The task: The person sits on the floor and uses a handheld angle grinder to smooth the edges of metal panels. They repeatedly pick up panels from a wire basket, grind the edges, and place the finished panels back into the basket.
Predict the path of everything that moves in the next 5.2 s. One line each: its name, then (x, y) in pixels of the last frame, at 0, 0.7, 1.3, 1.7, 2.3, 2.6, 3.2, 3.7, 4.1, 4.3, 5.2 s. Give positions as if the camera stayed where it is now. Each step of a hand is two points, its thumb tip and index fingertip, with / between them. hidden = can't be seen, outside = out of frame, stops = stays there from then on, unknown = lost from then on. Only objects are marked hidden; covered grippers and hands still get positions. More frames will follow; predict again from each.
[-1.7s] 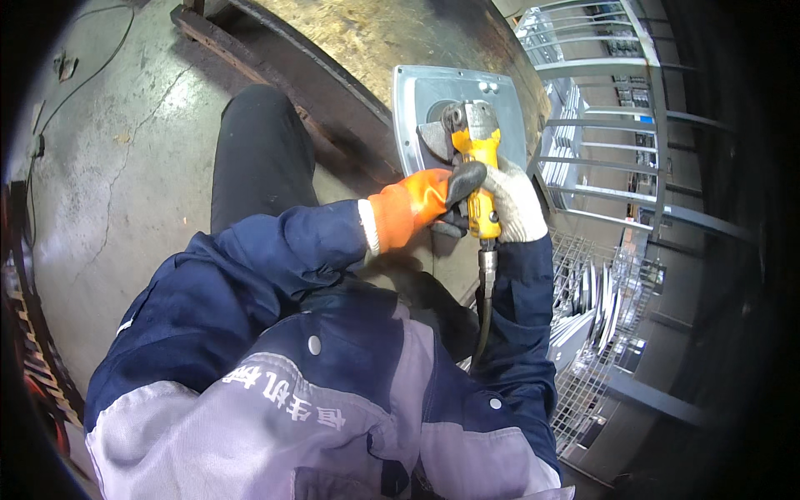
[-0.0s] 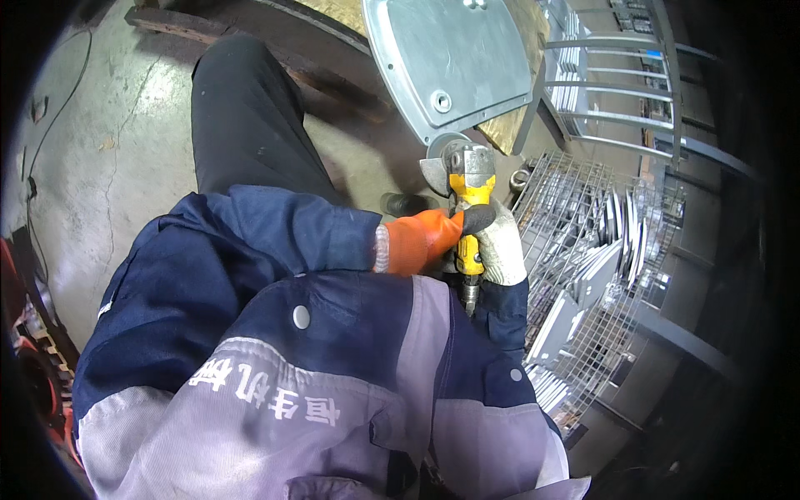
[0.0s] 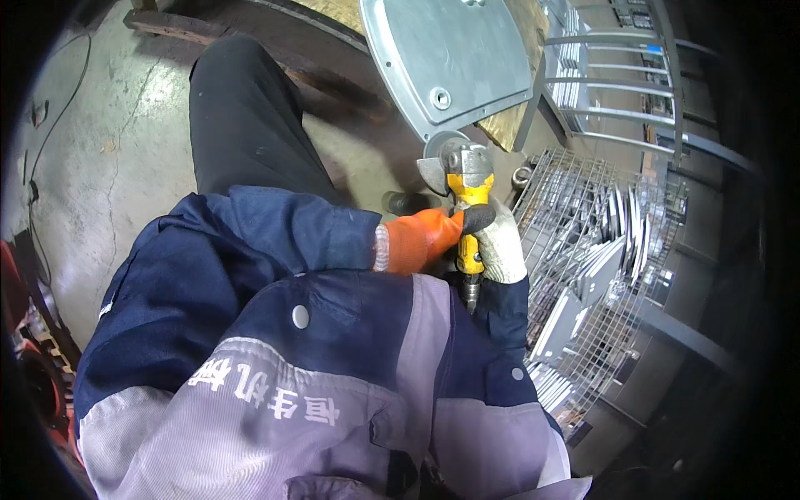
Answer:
yellow angle grinder: (470, 194) (390, 25) (416, 157) (484, 230) (460, 218) (428, 152) (344, 133) (393, 143) (425, 154) (449, 162) (378, 108)
gray metal panel: (448, 50) (448, 50) (448, 50) (448, 50) (418, 36) (411, 36) stops
left hand: (483, 209)/(481, 225) (394, 25)/(417, 59) (436, 170)/(443, 178) (438, 171)/(446, 188) (289, 42)/(307, 40) (370, 168)/(395, 168) (348, 186)/(357, 166) (393, 197)/(403, 177) (435, 181)/(429, 182) (467, 187)/(455, 189) (391, 135)/(390, 138)
right hand: (460, 207)/(459, 192) (377, 26)/(372, 34) (401, 171)/(404, 156) (479, 234)/(472, 222) (450, 230)/(446, 218) (411, 176)/(412, 157) (338, 153)/(342, 134) (385, 164)/(391, 141) (412, 173)/(417, 151) (430, 181)/(436, 162) (369, 124)/(362, 118)

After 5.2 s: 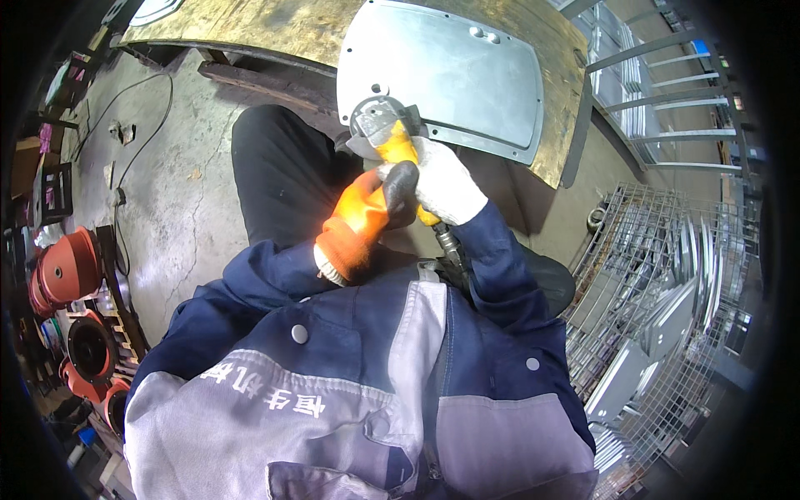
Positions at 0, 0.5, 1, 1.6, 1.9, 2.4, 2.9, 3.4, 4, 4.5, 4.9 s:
yellow angle grinder: (398, 152) (455, 165) (509, 201) (384, 170) (395, 170) (372, 170) (390, 175) (430, 183) (491, 198) (575, 234) (575, 223)
gray metal panel: (441, 80) (441, 80) (441, 80) (441, 80) (441, 80) (441, 80) (441, 80) (441, 80) (441, 80) (443, 74) (419, 101)
left hand: (403, 176)/(413, 179) (461, 189)/(460, 191) (519, 223)/(500, 226) (399, 203)/(394, 192) (402, 249)/(400, 198) (380, 184)/(397, 186) (407, 202)/(413, 195) (439, 219)/(446, 209) (505, 216)/(504, 218) (455, 154)/(459, 149) (396, 169)/(396, 159)
right hand: (390, 167)/(389, 163) (445, 178)/(444, 173) (489, 215)/(496, 196) (392, 187)/(393, 168) (400, 189)/(407, 167) (389, 191)/(387, 166) (403, 195)/(405, 175) (431, 204)/(441, 184) (490, 209)/(501, 196) (576, 240)/(566, 218) (578, 231)/(567, 206)

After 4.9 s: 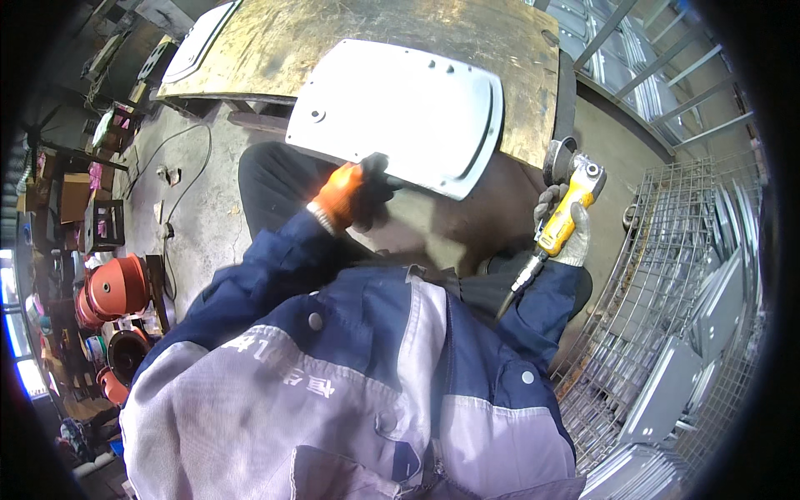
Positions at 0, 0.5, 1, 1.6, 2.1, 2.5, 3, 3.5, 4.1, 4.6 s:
yellow angle grinder: (574, 201) (569, 189) (491, 179) (383, 149) (428, 152) (495, 159) (408, 165) (377, 173) (488, 188) (496, 181)
gray metal panel: (398, 116) (399, 97) (408, 81) stops
left hand: (383, 179)/(383, 170) (339, 89)/(341, 93) (382, 191)/(409, 188) (365, 157)/(384, 180) (416, 153)/(455, 163) (496, 160)/(517, 181) (404, 185)/(421, 182) (371, 186)/(393, 185) (490, 197)/(496, 218) (429, 185)/(456, 203)
right hand: (578, 208)/(562, 186) (571, 204)/(555, 184) (492, 199)/(476, 185) (382, 170)/(384, 165) (425, 175)/(429, 164) (494, 178)/(495, 168) (414, 189)/(413, 172) (387, 192)/(383, 179) (485, 212)/(485, 190) (482, 187)/(485, 186)

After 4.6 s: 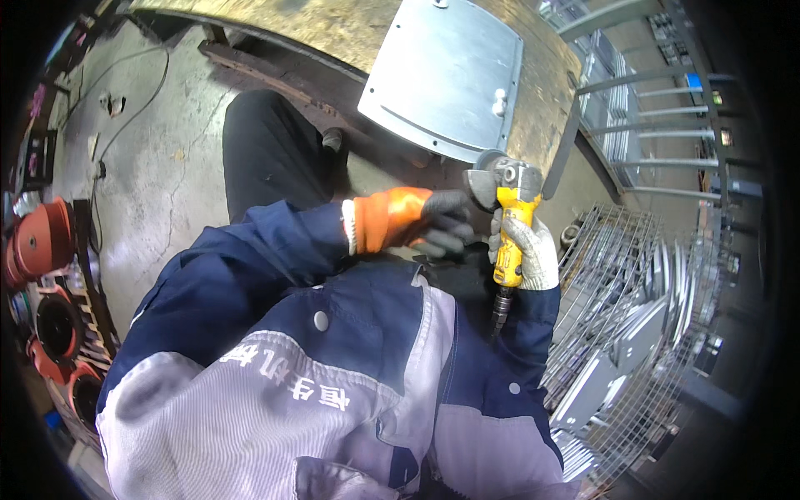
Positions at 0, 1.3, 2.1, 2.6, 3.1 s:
yellow angle grinder: (516, 212) (397, 118) (493, 261) (515, 290) (505, 284)
gray metal panel: (445, 76) (445, 76) (451, 72) (455, 115) (471, 93)
left hand: (462, 202)/(471, 220) (419, 150)/(438, 156) (402, 114)/(420, 120) (370, 68)/(375, 74) (357, 13)/(364, 7)
right hand: (506, 216)/(501, 211) (380, 110)/(399, 132) (495, 284)/(479, 261) (508, 315)/(497, 289) (501, 307)/(490, 283)

